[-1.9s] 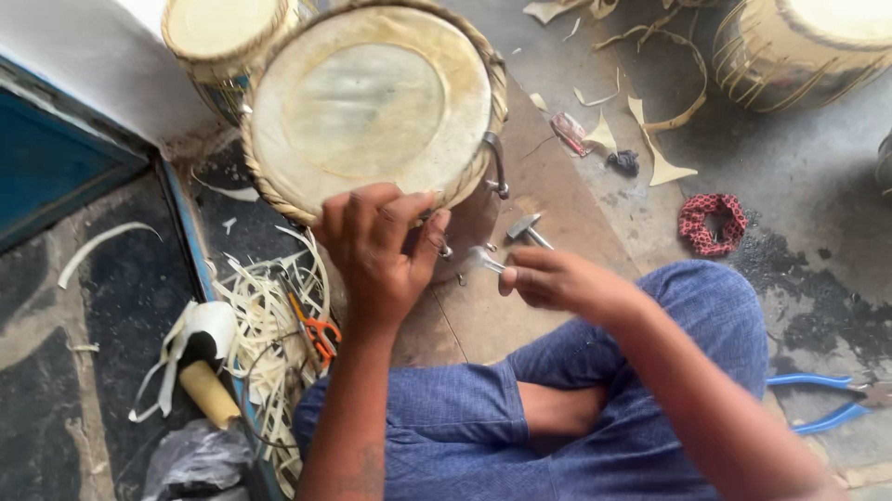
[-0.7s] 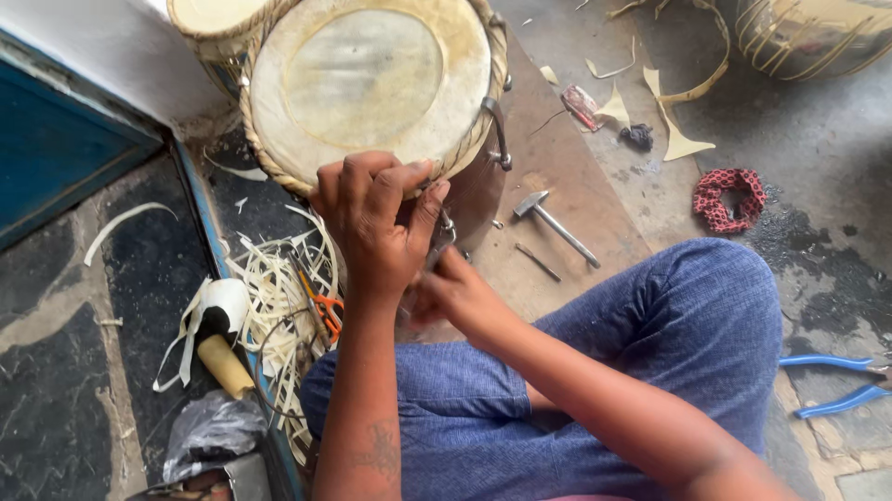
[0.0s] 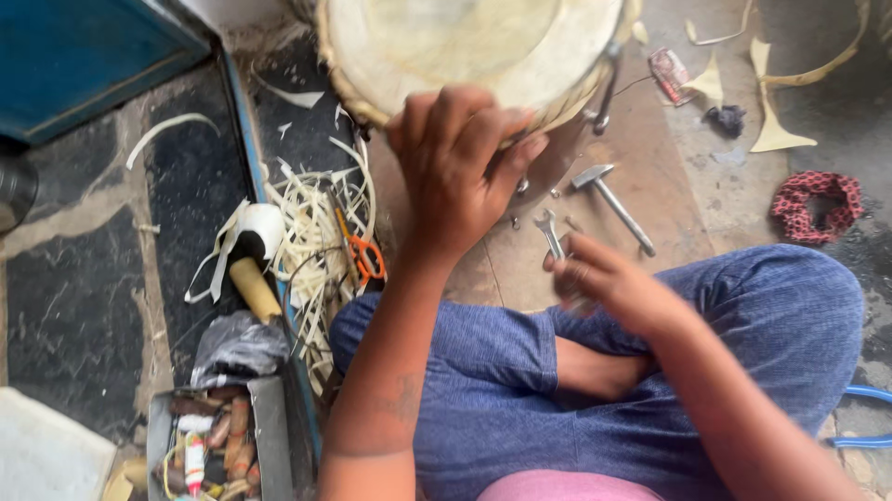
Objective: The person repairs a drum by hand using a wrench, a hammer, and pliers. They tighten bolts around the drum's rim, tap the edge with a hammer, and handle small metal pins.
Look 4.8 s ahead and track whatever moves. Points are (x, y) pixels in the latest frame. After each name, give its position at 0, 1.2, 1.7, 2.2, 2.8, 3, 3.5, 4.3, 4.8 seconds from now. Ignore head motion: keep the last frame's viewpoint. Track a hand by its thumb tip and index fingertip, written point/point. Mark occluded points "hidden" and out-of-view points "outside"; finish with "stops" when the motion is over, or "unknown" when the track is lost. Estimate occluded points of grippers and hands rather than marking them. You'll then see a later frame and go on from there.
brown barrel drum with metal tension hooks: (474, 56) (482, 48) (501, 25) (481, 28) (496, 22) (495, 24) (483, 41) (477, 36) (484, 20)
small silver wrench: (557, 250) (559, 267) (556, 270) (552, 273) (556, 236) (557, 223) (513, 223) (526, 287) (521, 230)
left hand: (546, 142)/(525, 120) (553, 153)/(534, 134) (562, 155)/(546, 134) (551, 149)/(534, 129) (559, 156)/(544, 135) (557, 156)/(543, 138) (552, 160)/(534, 139) stops
right hand: (560, 261)/(551, 274) (556, 280)/(547, 289) (489, 227)/(469, 226) (548, 282)/(540, 293) (505, 238)/(491, 239) (575, 226)/(575, 255) (480, 254)/(468, 242) (519, 294)/(508, 293) (516, 243)/(503, 240)

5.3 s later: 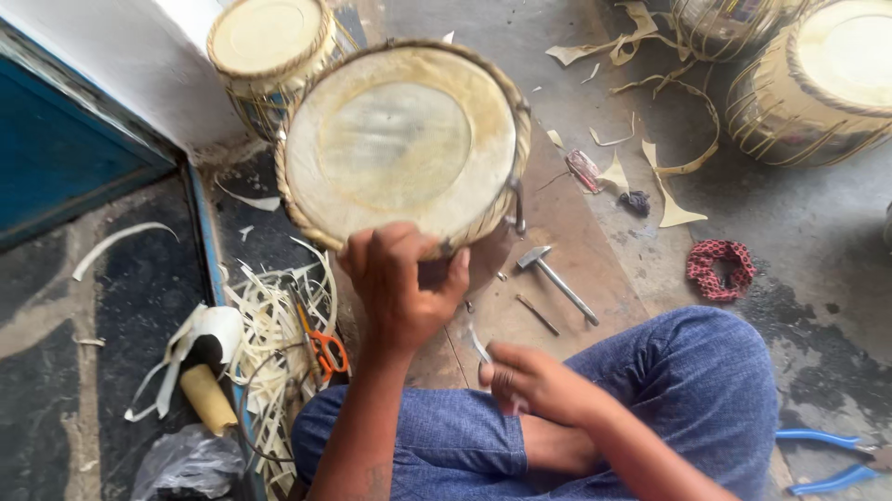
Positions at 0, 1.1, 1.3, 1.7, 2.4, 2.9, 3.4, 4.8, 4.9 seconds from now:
brown barrel drum with metal tension hooks: (404, 160) (409, 200) (422, 248) (422, 251) (404, 166) (391, 191) (411, 161) (411, 146) (411, 152)
small silver wrench: (484, 355) (468, 414) hidden hidden hidden (488, 335) (444, 343) (451, 316) (469, 317)
left hand: (467, 254)/(434, 243) (477, 339)/(443, 344) (482, 398)/(455, 412) (478, 404)/(460, 402) (473, 289)/(450, 273) (458, 307)/(430, 296) (468, 270)/(440, 258) (458, 256)/(431, 245) (458, 261)/(431, 250)
right hand: (484, 367)/(495, 385) (464, 412)/(458, 414) (492, 453)/(485, 462) (491, 471)/(490, 480) (418, 346)/(410, 330) (503, 330)/(503, 356) (435, 362)/(431, 354) (444, 322)/(430, 328) (474, 330)/(473, 348)

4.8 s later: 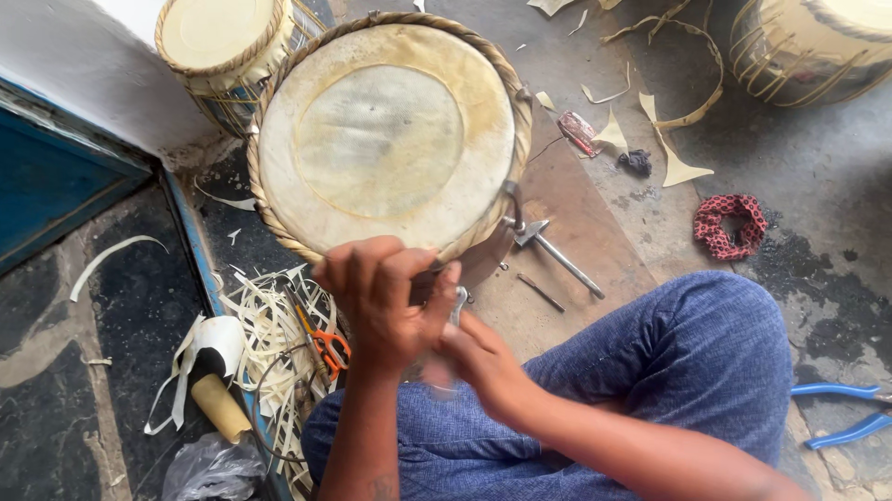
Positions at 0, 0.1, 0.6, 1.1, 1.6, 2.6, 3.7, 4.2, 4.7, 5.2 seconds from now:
brown barrel drum with metal tension hooks: (387, 150) (391, 157) (391, 148) (390, 153) (388, 151) (386, 160) (399, 157) (381, 181) (353, 215) (361, 259)
small silver wrench: (454, 317) (474, 316) (481, 309) (477, 359) (448, 295) (444, 313) (484, 307) (550, 311) (543, 339) (538, 327)
left hand: (453, 263)/(423, 257) (453, 268)/(423, 262) (453, 257)/(424, 246) (452, 257)/(423, 247) (456, 264)/(426, 254) (457, 267)/(425, 259) (458, 277)/(429, 267) (359, 311)/(347, 299) (247, 274)/(239, 268) outside
right hand: (448, 325)/(435, 331) (480, 330)/(482, 348) (495, 324)/(493, 349) (468, 375)/(462, 367) (410, 316)/(394, 317) (425, 335)/(411, 341) (495, 315)/(504, 338) (567, 325)/(568, 338) (552, 331)/(555, 330) (549, 329)/(544, 320)

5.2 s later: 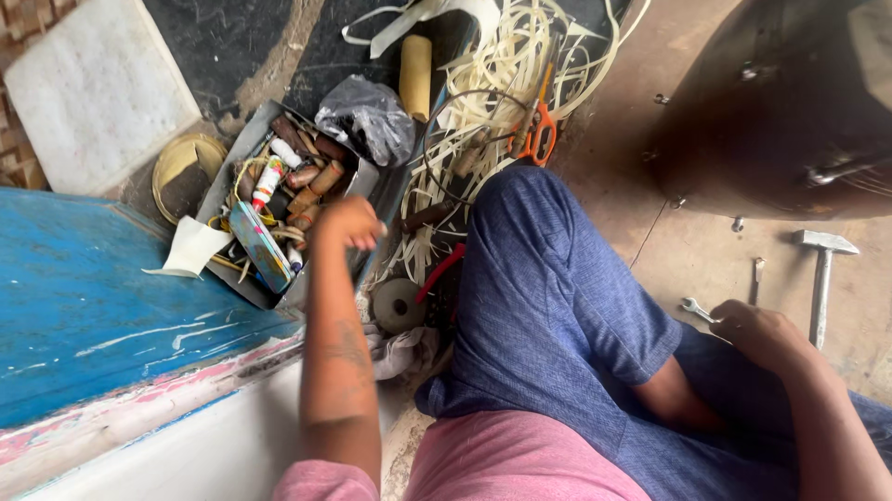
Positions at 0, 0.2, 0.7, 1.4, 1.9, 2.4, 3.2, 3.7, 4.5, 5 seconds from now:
metal tension hook bolt: hidden hidden hidden (632, 307) (705, 324) (696, 298) (679, 278) (686, 284) (686, 288) (689, 293)
left hand: (383, 231)/(377, 235) (388, 266)/(379, 258) (389, 252)/(381, 252) (619, 274)/(608, 270) (727, 345)/(729, 332) (711, 311)/(700, 310) (696, 284)/(688, 282) (700, 295)/(691, 291) (700, 303)/(689, 298) (712, 307)/(698, 300)
right hand: (718, 326)/(716, 315) (719, 324)/(717, 316) (735, 321)/(725, 312) (657, 337)/(644, 317) (695, 362)/(672, 354) (675, 354)/(687, 331) (703, 344)/(709, 308) (674, 323)/(693, 318) (671, 327)/(684, 328) (668, 328)/(688, 321)

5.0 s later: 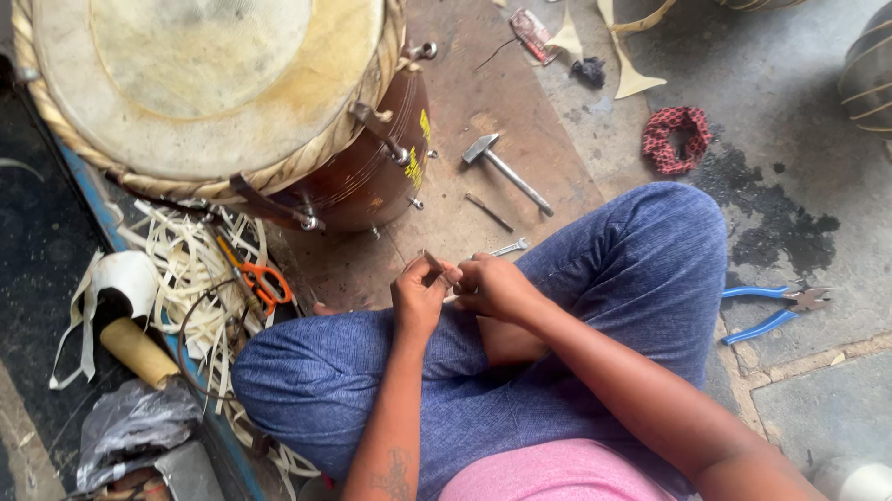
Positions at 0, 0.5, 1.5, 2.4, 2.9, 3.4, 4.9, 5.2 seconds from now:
small steel hammer: (509, 173) (509, 173) (509, 173) outside (798, 464) (811, 439) (859, 457) (796, 443)
metal tension hook bolt: (442, 271) (427, 264) (421, 256) (869, 306) (801, 369) (818, 364) (806, 373) (808, 384)
left hand: (459, 269)/(451, 270) (446, 262)/(439, 264) (421, 257)/(434, 260) (813, 299)/(830, 289) (794, 356)/(792, 362) (810, 354)/(819, 357) (803, 359)/(800, 361) (805, 368)/(805, 368)
right hand: (458, 305)/(464, 286) (454, 299)/(462, 273) (479, 202)/(479, 195) (887, 320)/(860, 316) (800, 468)/(800, 468) (815, 438)/(806, 431) (842, 429)/(826, 435) (789, 439)/(793, 455)

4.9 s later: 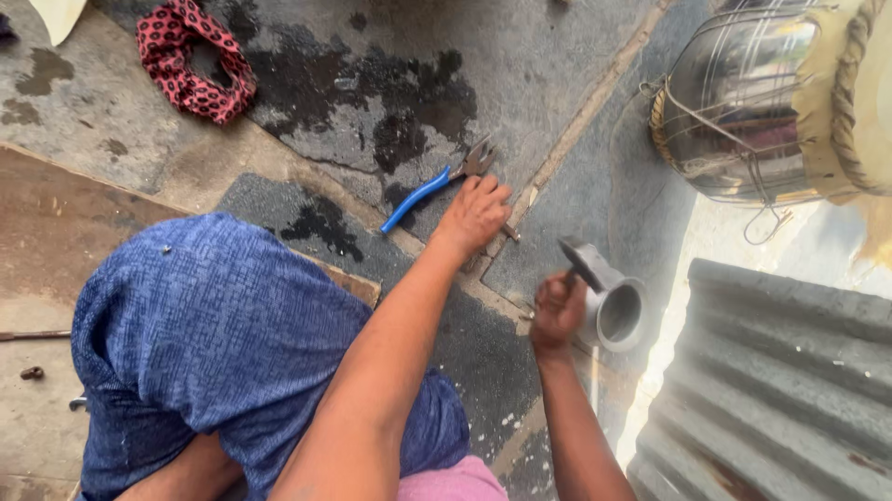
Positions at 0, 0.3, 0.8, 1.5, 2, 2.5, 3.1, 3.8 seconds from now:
small steel hammer: (573, 273) (533, 284) outside stops
metal tension hook bolt: (507, 231) (516, 234) (462, 292) (26, 430) hidden hidden hidden hidden
left hand: (499, 218)/(499, 219) (507, 221)/(508, 218) (423, 299)/(419, 276) unknown
right hand: (546, 277)/(543, 280) (520, 305)/(530, 310) (446, 336)/(439, 290) outside unknown

